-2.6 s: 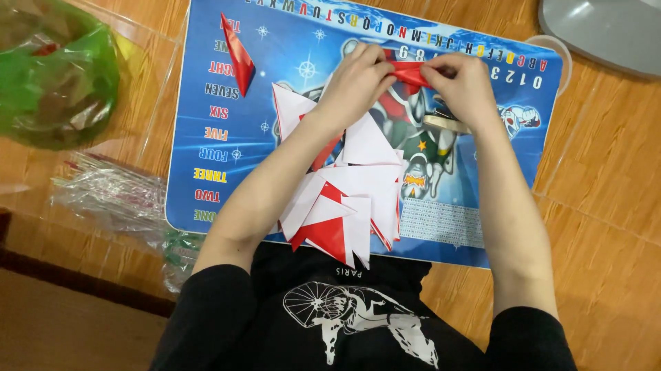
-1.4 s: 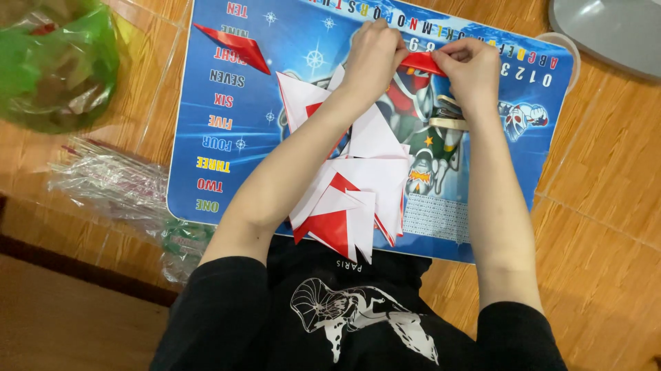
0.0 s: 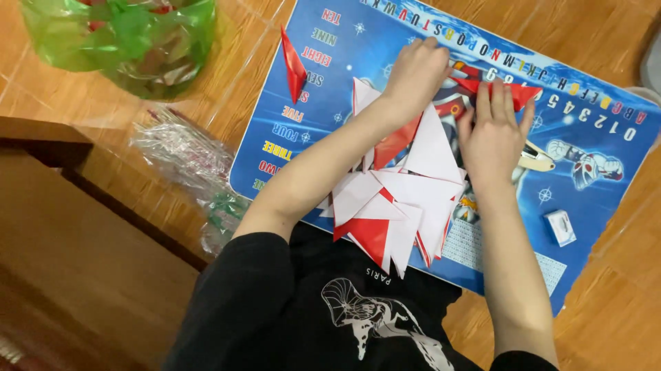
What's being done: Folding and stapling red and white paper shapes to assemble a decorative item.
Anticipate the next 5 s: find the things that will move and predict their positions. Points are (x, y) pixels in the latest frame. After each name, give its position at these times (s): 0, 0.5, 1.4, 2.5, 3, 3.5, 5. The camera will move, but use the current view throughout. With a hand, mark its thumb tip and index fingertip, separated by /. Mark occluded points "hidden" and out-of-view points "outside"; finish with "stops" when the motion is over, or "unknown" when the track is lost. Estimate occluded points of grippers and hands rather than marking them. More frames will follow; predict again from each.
folded red paper piece: (501, 92) (495, 85) (484, 85) (502, 95) (510, 95) (499, 97) (573, 88)
left hand: (446, 73)/(440, 66) (451, 110)/(466, 81) (441, 112)/(468, 77) (462, 118)/(482, 89) (471, 109)/(481, 86) (468, 108)/(477, 97) (462, 122)/(477, 102)
right hand: (464, 106)/(479, 84) (468, 105)/(483, 76) (470, 120)/(486, 97) (491, 131)/(496, 113) (510, 140)/(510, 129) (490, 132)/(518, 111) (584, 86)/(602, 86)

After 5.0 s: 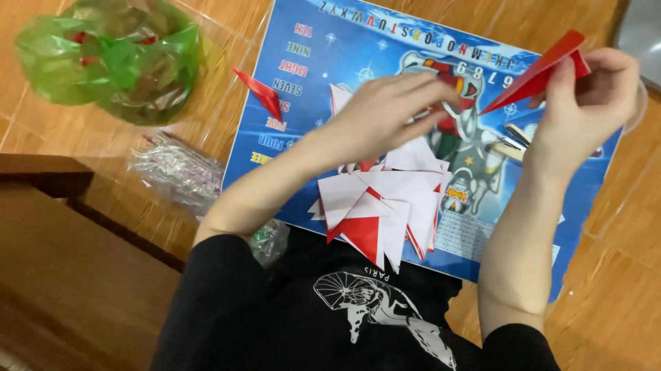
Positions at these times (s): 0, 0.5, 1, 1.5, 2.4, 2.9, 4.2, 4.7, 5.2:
folded red paper piece: (542, 72) (534, 77) (525, 73) (487, 100) (523, 70) (544, 52) (549, 67) (539, 62) (534, 63)
folded red paper piece: (263, 95) (277, 88) (302, 63) stops
left hand: (431, 116)/(440, 94) (265, 96)/(270, 83) (289, 58)/(303, 45) (475, 78)/(495, 53) (505, 94)/(519, 79) (503, 86)/(515, 68) (487, 86)/(528, 51) (494, 113)/(515, 93) (497, 90)/(519, 53)
right hand: (553, 69)/(570, 66) (553, 70)/(568, 69) (541, 63)/(558, 66) (498, 84)/(510, 76) unknown

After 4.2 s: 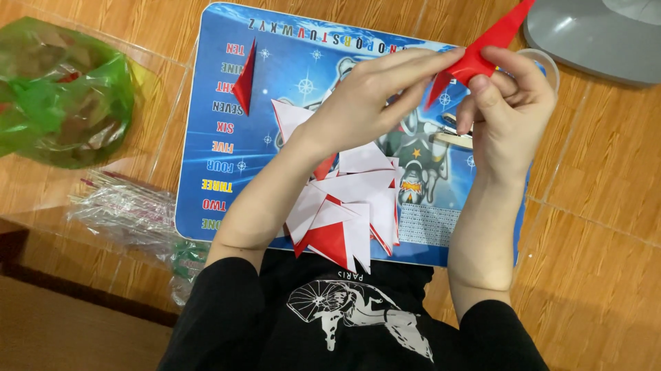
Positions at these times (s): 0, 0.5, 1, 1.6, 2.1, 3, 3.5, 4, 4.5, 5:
folded red paper piece: (475, 60) (465, 57) (461, 58) (456, 52) (462, 58) (481, 68) (505, 67) (505, 76) (509, 83) (506, 89)
left hand: (424, 84)/(452, 49) (434, 109)/(448, 89) (433, 87)/(445, 51) (424, 63)/(432, 43) (442, 95)/(451, 68) (430, 80)/(441, 56) (437, 88)/(447, 69) (443, 94)/(453, 74) (447, 98)/(455, 80) (441, 90)/(447, 76)
right hand: (478, 81)/(485, 59) (458, 86)/(465, 65) (461, 84)/(461, 65) (429, 91)/(443, 77) (465, 81)/(477, 71) (457, 88)/(520, 53) (467, 85)/(476, 80) (472, 82)/(468, 86) (482, 89)/(472, 89) (464, 91)/(463, 93)

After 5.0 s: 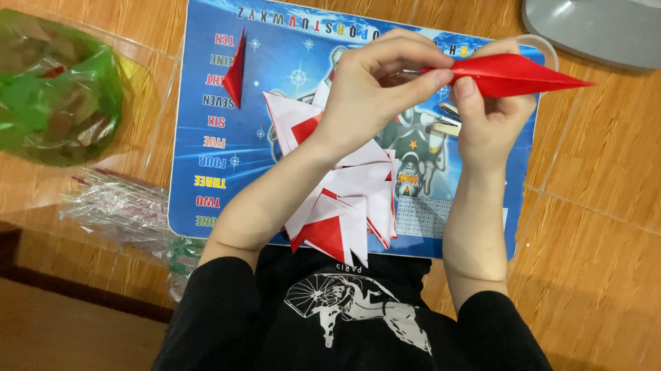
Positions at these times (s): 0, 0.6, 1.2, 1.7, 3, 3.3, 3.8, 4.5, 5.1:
folded red paper piece: (506, 75) (464, 23) (468, 24) (484, 60) (498, 60) (438, 14) (460, 15) (437, 66) (298, 19)
cream stapler: (447, 122) (447, 122) (481, 90) (468, 101) (471, 94) (449, 92) (424, 100) stops
left hand: (439, 77)/(445, 62) (405, 30)/(409, 19) (407, 29)/(413, 17) (431, 57)/(438, 46) (439, 105)/(463, 48) (408, 41)/outside (410, 40)/(423, 8) (429, 66)/(439, 51) (300, 11)/(298, 5)
right hand: (462, 78)/(462, 80) (532, 71)/(521, 64) (458, 108)/(482, 83) (457, 120)/(473, 76) (459, 108)/(475, 68) (433, 115)/(446, 79) (457, 70)/(458, 40) (453, 44)/(466, 33) (502, 91)/(477, 104)

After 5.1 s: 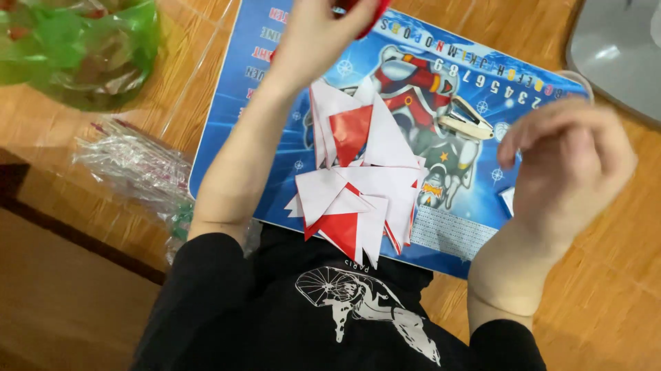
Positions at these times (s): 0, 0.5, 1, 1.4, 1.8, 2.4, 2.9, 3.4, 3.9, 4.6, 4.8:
folded red paper piece: (372, 14) (276, 14) (298, 29) (293, 30) (302, 38) (292, 36) stops
red paper triangle: hidden hidden hidden hidden hidden hidden (394, 109) (435, 120) (500, 115) (495, 110) (509, 118)
pile of red and white paper triangles: (360, 177) (360, 177) (360, 177) (360, 177) (360, 177) (365, 176) (366, 177) (365, 175) (364, 179) (374, 178) (382, 183)
left hand: (376, 7)/(373, 1) outside (304, 17)/(295, 5) (298, 54)/(293, 23) (306, 59)/(302, 17) (395, 97)/(380, 88) (381, 80)/(397, 87) (377, 91)/(382, 75) (388, 113)/(382, 77) (376, 127)/(385, 91) (406, 146)/(417, 104)
right hand: (574, 126)/(541, 133) (557, 368)/(525, 355) (564, 370)/outside outside (428, 144)/(433, 128) (396, 124)/(409, 125) (390, 122)/(396, 105) (437, 122)/(439, 122) (508, 109)/(504, 110) (514, 106)/(506, 107) (517, 110)/(511, 116)

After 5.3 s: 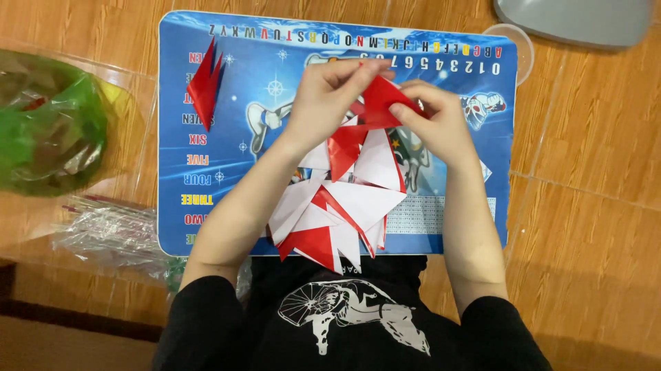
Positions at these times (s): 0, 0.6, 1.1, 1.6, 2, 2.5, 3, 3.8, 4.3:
red paper triangle: (384, 103) (367, 86) (356, 73) (367, 86) (365, 93) (362, 87) (362, 69) (387, 85) (400, 93)
cream stapler: (411, 114) (425, 118) (444, 133) stops
left hand: (368, 66)/(382, 59) (329, 46)/(341, 45) (324, 70)/(332, 61) (356, 110)/(359, 95) (354, 100)/(355, 90) (353, 103)/(353, 90) (362, 89)/(358, 70) (378, 97)/(385, 89) (379, 114)/(387, 101)
right hand: (395, 110)/(397, 102) (407, 125)/(416, 95) (365, 108)/(361, 85) (364, 109)/(367, 101) (370, 93)/(376, 87) (368, 101)/(371, 91) (377, 93)/(382, 87) (386, 97)/(382, 84) (393, 99)/(392, 96)

